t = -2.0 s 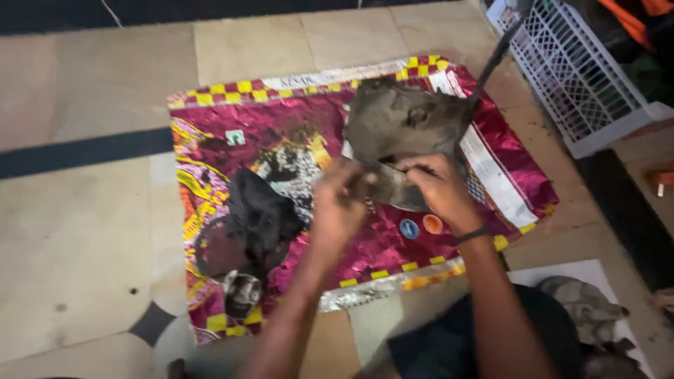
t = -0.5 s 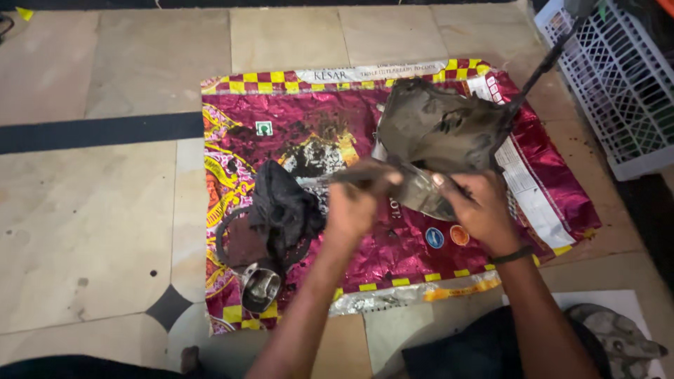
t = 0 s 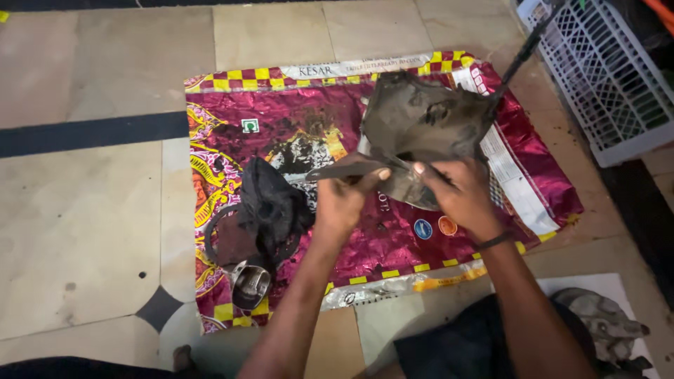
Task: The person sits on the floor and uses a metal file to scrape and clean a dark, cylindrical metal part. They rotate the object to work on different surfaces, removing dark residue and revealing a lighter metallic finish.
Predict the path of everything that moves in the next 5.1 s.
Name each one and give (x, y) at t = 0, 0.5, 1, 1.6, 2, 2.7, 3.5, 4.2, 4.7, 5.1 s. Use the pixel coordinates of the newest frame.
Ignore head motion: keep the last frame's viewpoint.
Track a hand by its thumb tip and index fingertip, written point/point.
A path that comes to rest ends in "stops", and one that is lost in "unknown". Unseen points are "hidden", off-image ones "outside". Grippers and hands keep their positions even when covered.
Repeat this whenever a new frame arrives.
dark metal housing with long arm: (424, 135) (427, 128) (426, 130) (430, 127) (413, 126) (415, 116) (416, 119) (436, 120) (434, 118) (439, 115)
flat metal file: (345, 168) (362, 181) (351, 181) (348, 188) (335, 187) (327, 169) (327, 171) (386, 181) (398, 169) (407, 165)
left hand: (388, 171)/(385, 169) (394, 182)/(389, 183) (383, 179)/(377, 183) (386, 189)/(383, 188) (363, 181)/(355, 173) (356, 161)/(352, 158) (358, 167)/(361, 166) (384, 215)/(388, 193) (361, 184)/(358, 161) (426, 185)/(425, 167)
right hand: (416, 167)/(421, 172) (415, 166)/(413, 165) (411, 162)/(422, 175) (412, 162)/(424, 178) (409, 161)/(418, 173) (425, 158)/(427, 171) (417, 166)/(423, 177) (386, 179)/(392, 166) (399, 162)/(406, 160) (404, 161)/(411, 161)

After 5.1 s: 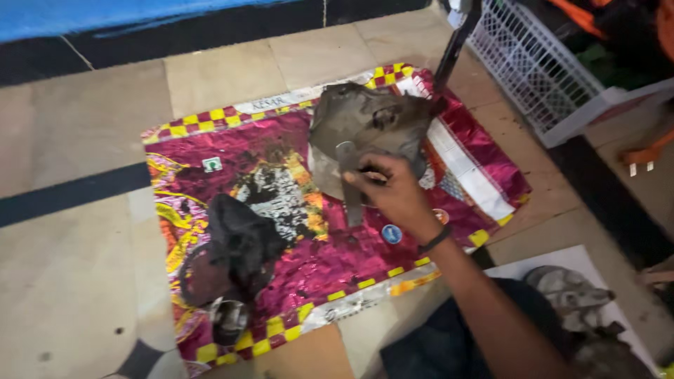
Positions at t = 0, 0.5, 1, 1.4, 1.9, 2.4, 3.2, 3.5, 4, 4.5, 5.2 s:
dark metal housing with long arm: (368, 134) (361, 133) (359, 136) (356, 141) (354, 141) (360, 144) (361, 150) (361, 144) (354, 140) stops
flat metal file: (350, 183) (345, 181) (338, 176) (276, 192) (314, 228) (284, 216) (275, 210) (282, 224) (295, 228) (320, 216) (295, 201)
left hand: (372, 198)/(368, 182) (294, 192)/(288, 184) (335, 206)/(329, 204) (310, 190)/(309, 186) (334, 205)/(329, 194) (303, 198)/(305, 201) (295, 204)/(297, 194) (305, 206)/(302, 201) (313, 211)/(312, 217) (328, 201)/(326, 195) (316, 194)/(320, 189)
right hand: (346, 179)/(353, 179) (346, 178)/(351, 177) (342, 177)/(344, 173) (345, 168)/(347, 160) (344, 171)/(350, 173) (342, 172)/(362, 188) (341, 176)/(363, 192) (333, 184)/(344, 193) (342, 168)/(352, 184) (340, 168)/(354, 184) (338, 169)/(357, 190)

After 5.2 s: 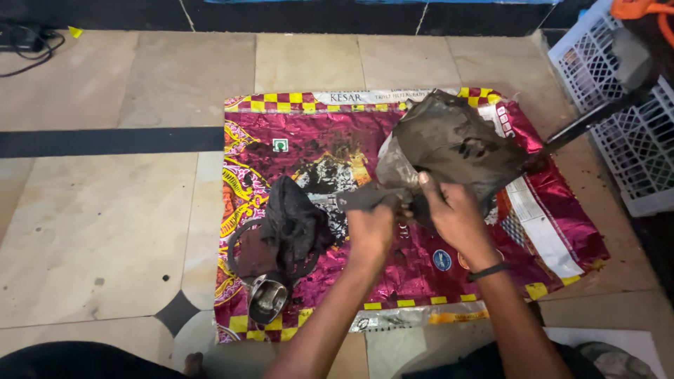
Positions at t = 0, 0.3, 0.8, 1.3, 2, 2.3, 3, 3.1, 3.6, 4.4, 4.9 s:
dark metal housing with long arm: (451, 151) (458, 147) (454, 151) (457, 150) (453, 150) (455, 149) (466, 146) (462, 145) (453, 160) (450, 160) (445, 162)
flat metal file: (371, 198) (363, 199) (381, 192) (391, 207) (389, 215) (381, 211) (337, 200) (347, 195) (359, 198) (362, 192) (370, 199)
left hand: (393, 197)/(399, 193) (391, 201)/(397, 199) (405, 194)/(410, 195) (404, 210)/(409, 198) (409, 202)/(413, 189) (400, 204)/(404, 196) (371, 188)/(372, 192) (372, 185)/(371, 189) (384, 189)/(385, 190) (391, 181)/(390, 183) (391, 187)/(392, 188)
right hand: (424, 178)/(435, 205) (428, 178)/(437, 205) (432, 179)/(443, 204) (432, 179)/(449, 203) (434, 180)/(448, 204) (435, 180)/(445, 204) (444, 183)/(454, 204) (448, 189)/(452, 205) (461, 212)/(459, 215) (453, 213)/(465, 231) (455, 209)/(457, 212)

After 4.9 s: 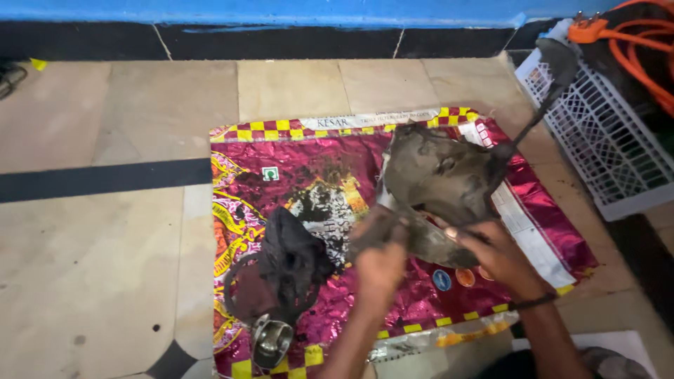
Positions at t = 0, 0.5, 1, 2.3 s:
flat metal file: (373, 235) (370, 229) (367, 224) (404, 287)
left hand: (393, 221)/(394, 222) (393, 223)/(397, 222) (391, 218)/(388, 214) (419, 263)/(419, 254)

